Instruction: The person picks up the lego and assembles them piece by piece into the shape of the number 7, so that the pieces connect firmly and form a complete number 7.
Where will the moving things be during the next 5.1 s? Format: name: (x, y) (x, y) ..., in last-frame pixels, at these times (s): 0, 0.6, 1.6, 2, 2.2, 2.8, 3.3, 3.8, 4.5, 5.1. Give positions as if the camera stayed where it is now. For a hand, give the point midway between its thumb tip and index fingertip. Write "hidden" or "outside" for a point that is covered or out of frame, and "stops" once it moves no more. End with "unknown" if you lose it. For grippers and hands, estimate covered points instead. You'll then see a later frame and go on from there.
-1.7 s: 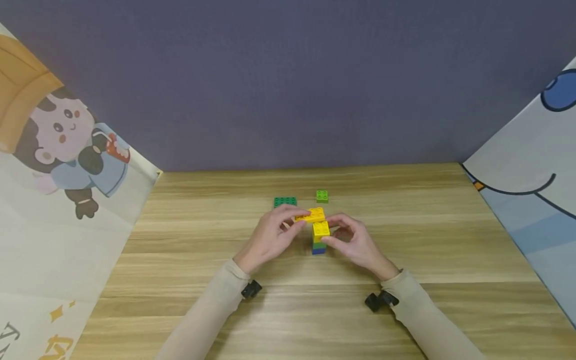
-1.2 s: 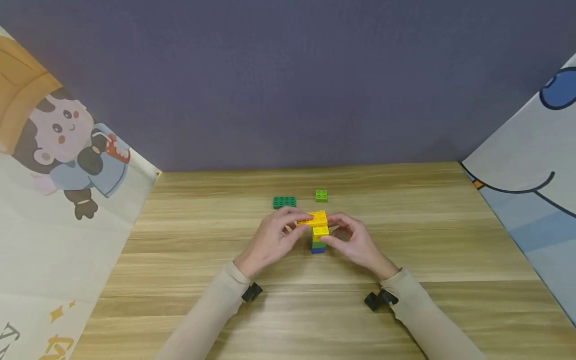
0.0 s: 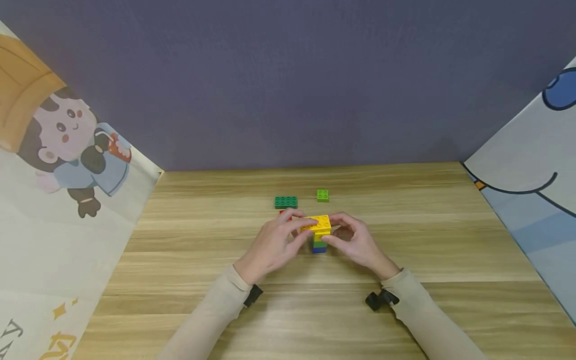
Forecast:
left hand: (317, 231) (316, 231) (317, 232) (318, 232) (318, 231) (318, 232) (319, 232) (317, 231) (292, 213) (289, 213)

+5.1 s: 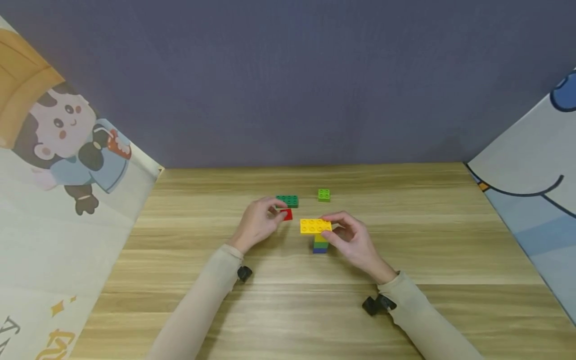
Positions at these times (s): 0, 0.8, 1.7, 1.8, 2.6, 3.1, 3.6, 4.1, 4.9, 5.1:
small red lego brick: (286, 214) (286, 214) (286, 214) (286, 214) (283, 219) (284, 220) (283, 220) (283, 224) (285, 226) (286, 230)
left hand: (288, 213) (289, 214) (292, 215) (292, 216) (290, 221) (290, 222) (291, 224) (291, 226) (291, 229) (292, 230)

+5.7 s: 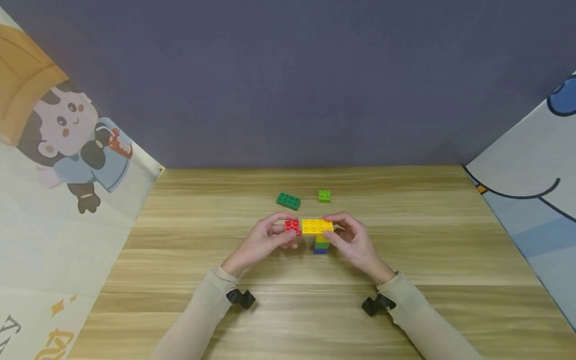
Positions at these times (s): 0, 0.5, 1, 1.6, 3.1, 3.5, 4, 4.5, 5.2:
left hand: (298, 227) (301, 226) (305, 229) (307, 228) stops
right hand: (328, 228) (328, 227) (328, 228) (328, 228) (328, 228) (328, 228) (328, 229) (327, 228) (331, 211)

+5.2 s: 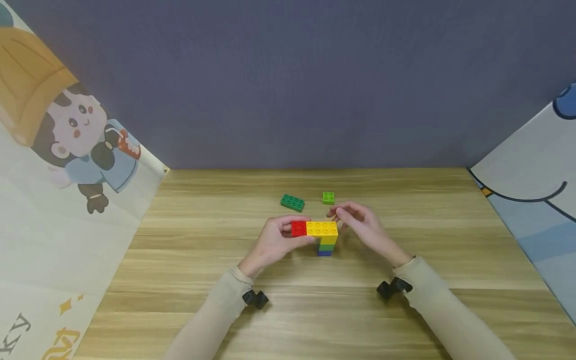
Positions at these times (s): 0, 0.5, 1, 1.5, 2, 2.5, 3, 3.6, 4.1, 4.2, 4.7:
right hand: (336, 212) (328, 209) (318, 204) (310, 205) (305, 201) (303, 203) (304, 202) (305, 201) stops

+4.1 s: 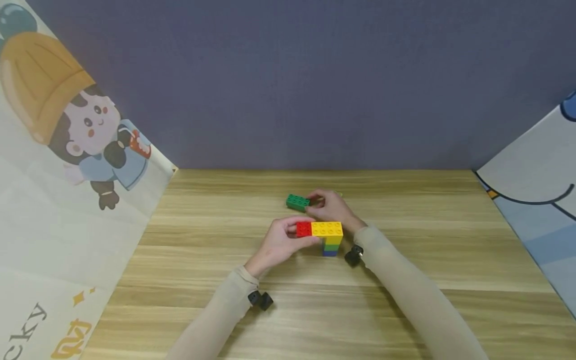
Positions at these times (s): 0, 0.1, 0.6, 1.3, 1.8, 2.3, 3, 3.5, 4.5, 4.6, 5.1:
long dark green lego brick: (298, 202) (298, 202) (298, 200) (301, 200) (305, 200) (311, 202) (312, 215) (312, 222) stops
right hand: (308, 205) (309, 204) (309, 203) (313, 202) (318, 201) (325, 202) (327, 216) (328, 222) (327, 228) stops

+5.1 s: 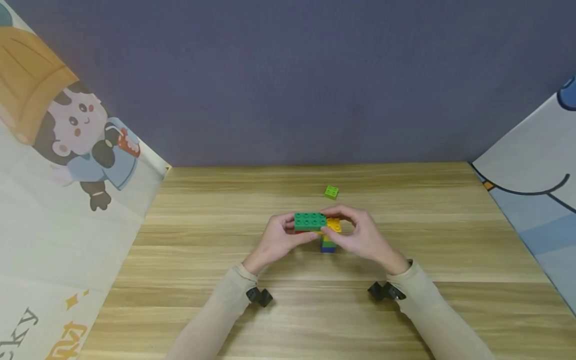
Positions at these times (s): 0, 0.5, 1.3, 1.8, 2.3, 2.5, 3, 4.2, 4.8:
left hand: (319, 230) (318, 230) (312, 221) (313, 223) (312, 222) (312, 220) (321, 221) (326, 225) (326, 225)
right hand: (324, 225) (323, 225) (323, 225) (323, 225) (323, 226) (324, 226) (326, 228) (327, 230) (338, 208)

